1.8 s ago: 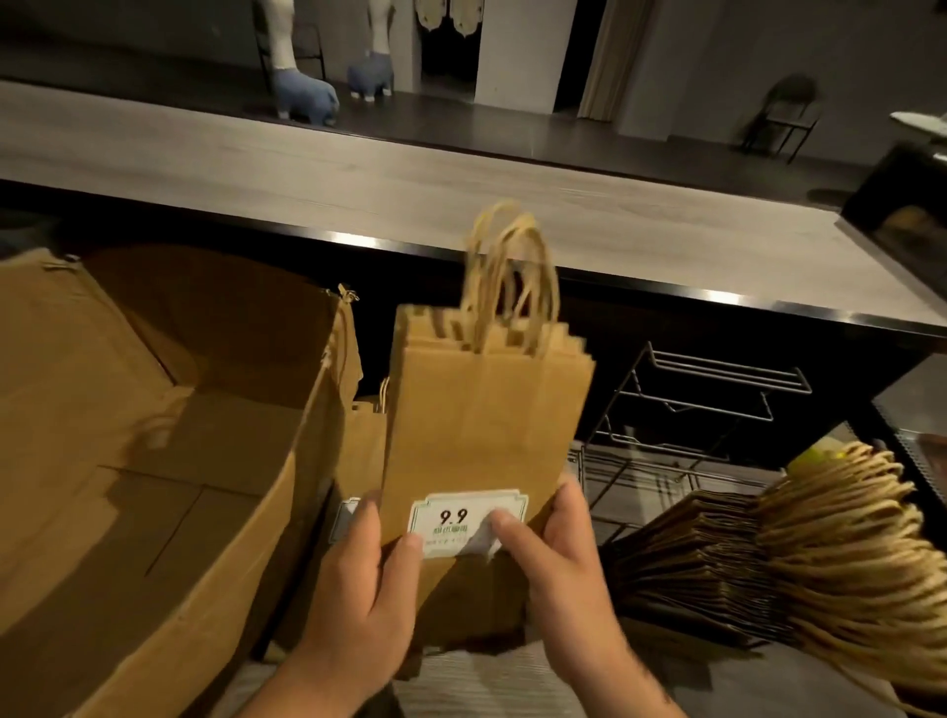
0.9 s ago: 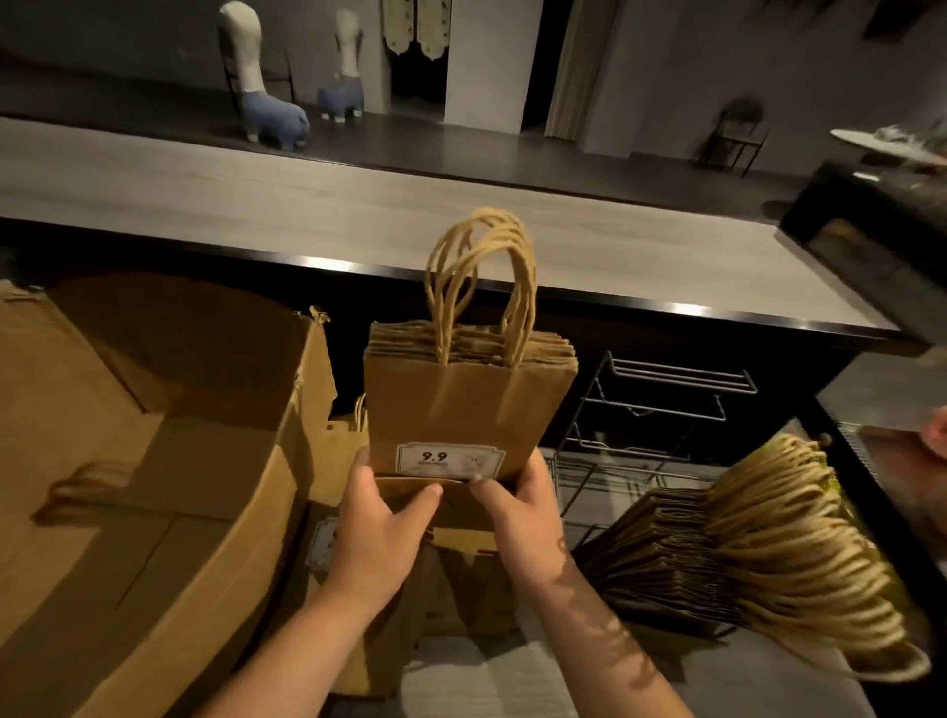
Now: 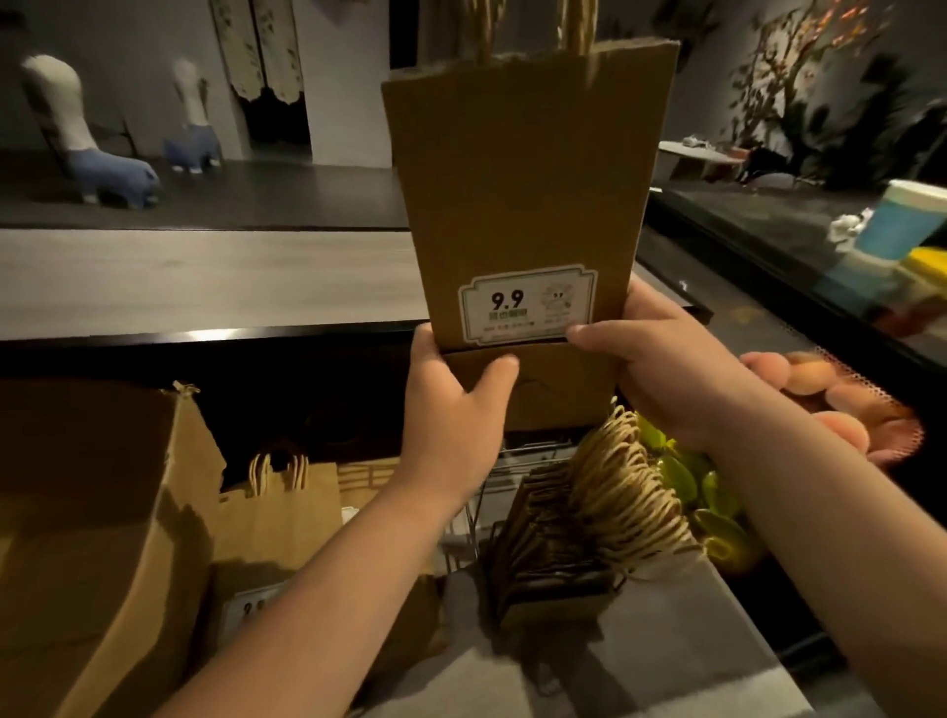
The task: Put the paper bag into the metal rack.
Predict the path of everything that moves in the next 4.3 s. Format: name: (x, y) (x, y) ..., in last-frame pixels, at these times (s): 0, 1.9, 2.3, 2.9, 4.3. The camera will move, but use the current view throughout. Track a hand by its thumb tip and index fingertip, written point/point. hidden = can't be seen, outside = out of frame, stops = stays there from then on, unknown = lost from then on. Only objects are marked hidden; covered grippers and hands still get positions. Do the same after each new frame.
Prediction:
bunch of small brown paper bags: (528, 240) (512, 430) (538, 476) (562, 489) hidden
left hand: (511, 344)/(483, 310) (476, 486)/(476, 477) unknown
right hand: (557, 325)/(545, 279) (590, 463)/(577, 450) (597, 497)/(580, 497) (622, 395)/(604, 393) (290, 576)/(313, 533)

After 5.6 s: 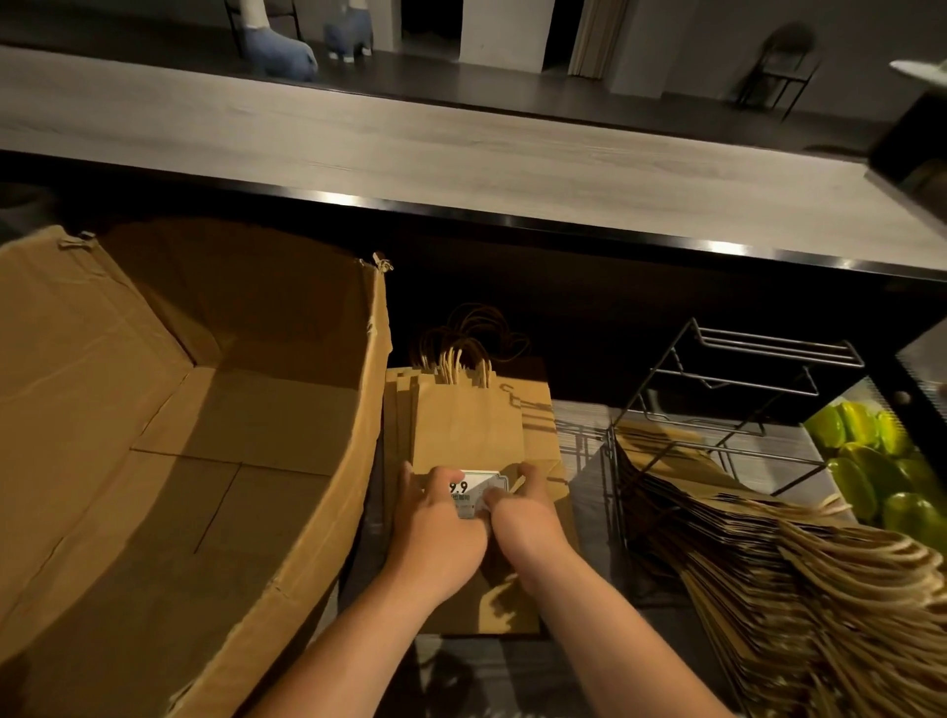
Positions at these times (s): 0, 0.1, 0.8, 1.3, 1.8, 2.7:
bunch of small brown paper bags: (468, 466) (469, 465) (516, 425) (791, 272) (847, 359) (741, 427)
left hand: (473, 505)/(463, 461) (475, 500)/(464, 462) (507, 459)/(473, 408) (755, 319)/(749, 258) (792, 378)/(813, 336) (720, 442)/(718, 427)
right hand: (483, 493)/(507, 461) (484, 493)/(509, 461) (556, 459)/(565, 424) (850, 324)/(878, 264) (878, 403)/(898, 339) (803, 581)/(807, 475)

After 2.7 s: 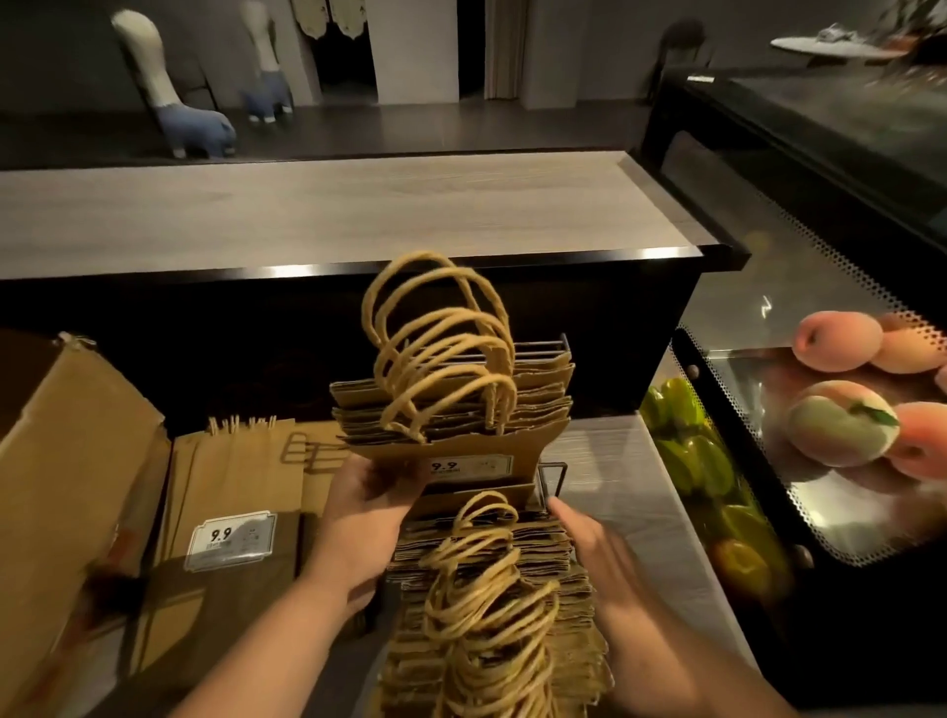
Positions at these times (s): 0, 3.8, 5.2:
bunch of small brown paper bags: (459, 444) (483, 514) hidden
left hand: (427, 466)/(418, 451) (410, 592)/(434, 502) (131, 500)/(159, 489)
right hand: (512, 603)/(529, 483) (527, 604)/(538, 489) (190, 482)/(246, 463)

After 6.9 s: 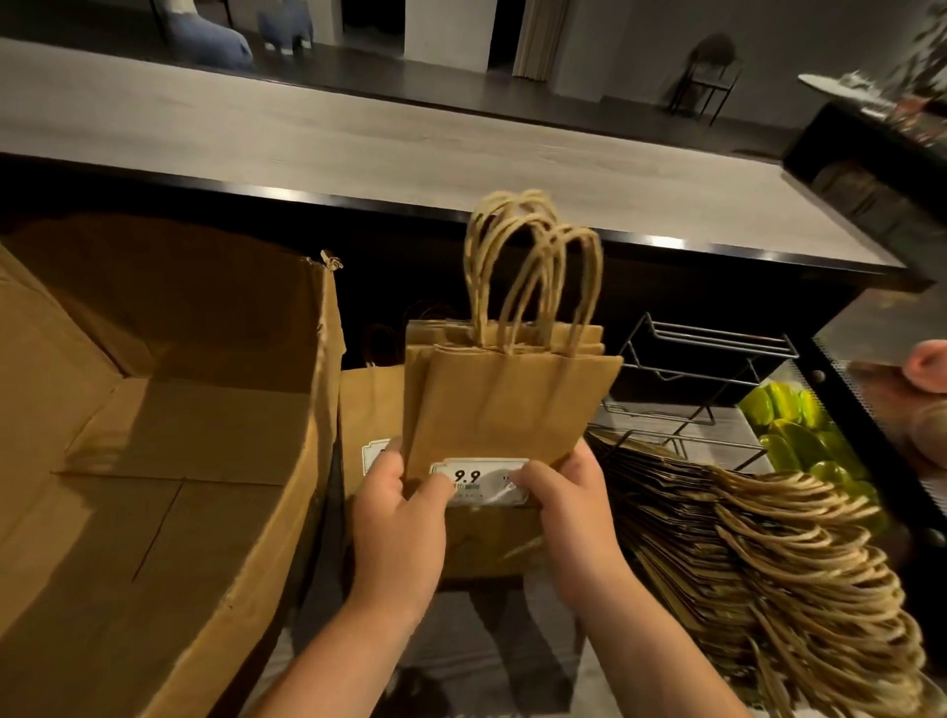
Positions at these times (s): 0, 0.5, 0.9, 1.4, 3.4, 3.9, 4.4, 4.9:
bunch of small brown paper bags: (496, 429) (480, 466) (515, 399) (751, 308) hidden (741, 454) (743, 464) hidden
left hand: (448, 471)/(451, 463) (451, 460)/(453, 438) (508, 433)/(510, 409) (715, 352)/(715, 331) unknown
right hand: (509, 471)/(510, 433) (488, 459)/(491, 434) (558, 415)/(573, 388) (841, 344)/(813, 325) unknown

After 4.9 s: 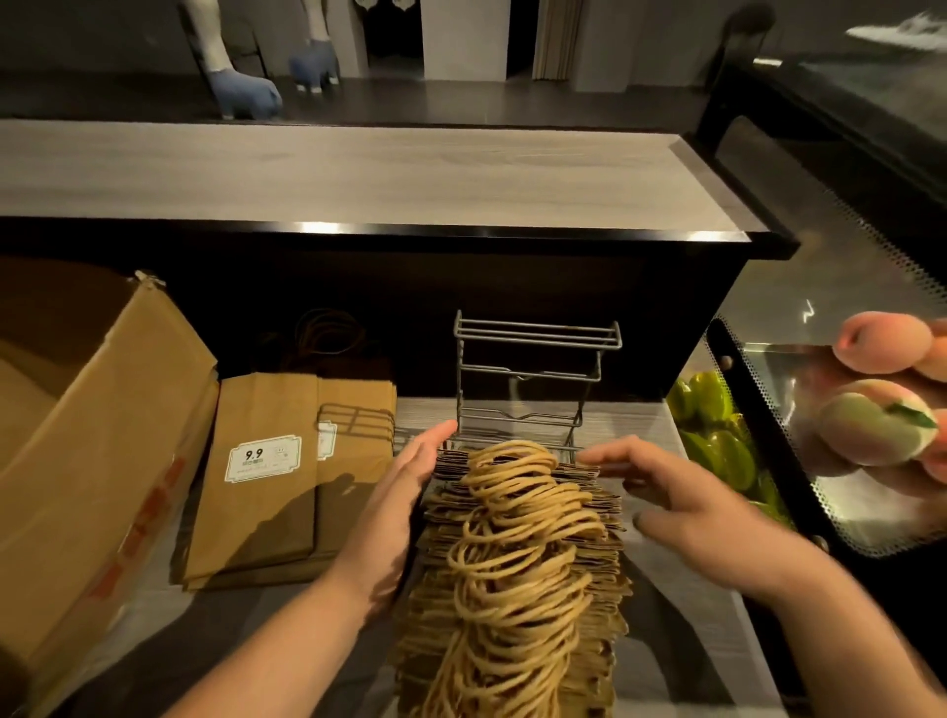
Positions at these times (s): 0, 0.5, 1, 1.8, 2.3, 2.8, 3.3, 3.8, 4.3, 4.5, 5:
bunch of small brown paper bags: (257, 474) (257, 474) (257, 474) (257, 474) (267, 467) (279, 466) (301, 439) (304, 450) (273, 370) (269, 270) (520, 300)
left hand: (439, 434)/(465, 414) (453, 447)/(471, 415) (280, 419)/(339, 379) (199, 440)/(218, 420) (248, 485)/(230, 452) (259, 511)/(226, 456) (248, 471)/(229, 431) (242, 473)/(239, 444) (231, 427)/(232, 397) (247, 364)/(199, 317) (462, 363)/(463, 329)
right hand: (632, 519)/(574, 463) (569, 422)/(535, 451) (314, 351)/(319, 335) (226, 449)/(261, 419) (279, 458)/(311, 441) (296, 479)/(319, 460) (319, 491)/(314, 468) (305, 474)/(308, 426) (279, 422)/(274, 397) (283, 348)/(277, 303) (575, 372)/(526, 338)

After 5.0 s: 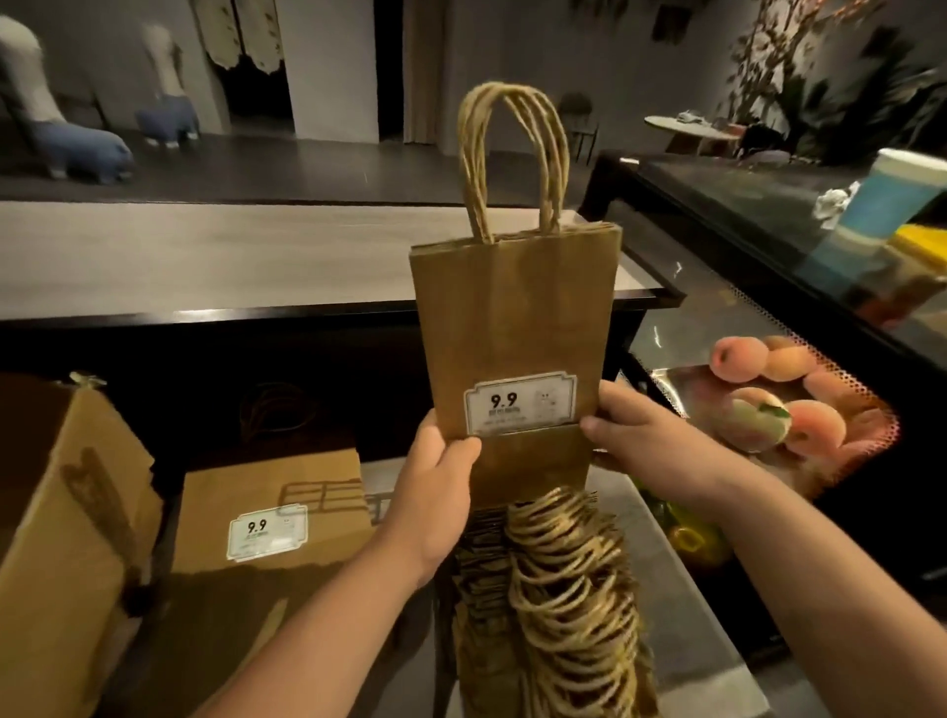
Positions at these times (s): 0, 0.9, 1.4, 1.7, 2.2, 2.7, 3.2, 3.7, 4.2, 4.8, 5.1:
bunch of small brown paper bags: (518, 363) (510, 498) (512, 495) (507, 503) (519, 506) (522, 494) (520, 476) hidden hidden hidden hidden
left hand: (482, 423)/(486, 395) (478, 500)/(493, 481) (502, 497)/(512, 475) (464, 486)/(488, 467) (486, 496)/(490, 469) (514, 469)/(497, 473) (490, 451)/(496, 464) (493, 468)/(502, 480) (335, 462)/(342, 462) (220, 546)/(220, 534) (223, 572)/(182, 551)
right hand: (577, 417)/(534, 395) (571, 486)/(547, 483) (529, 467)/(515, 483) (498, 498)/(501, 513) (486, 504)/(485, 520) (494, 500)/(494, 505) (514, 487)/(519, 505) (518, 436)/(500, 446) (323, 477)/(330, 475) (285, 532)/(296, 527) (316, 539)/(364, 517)

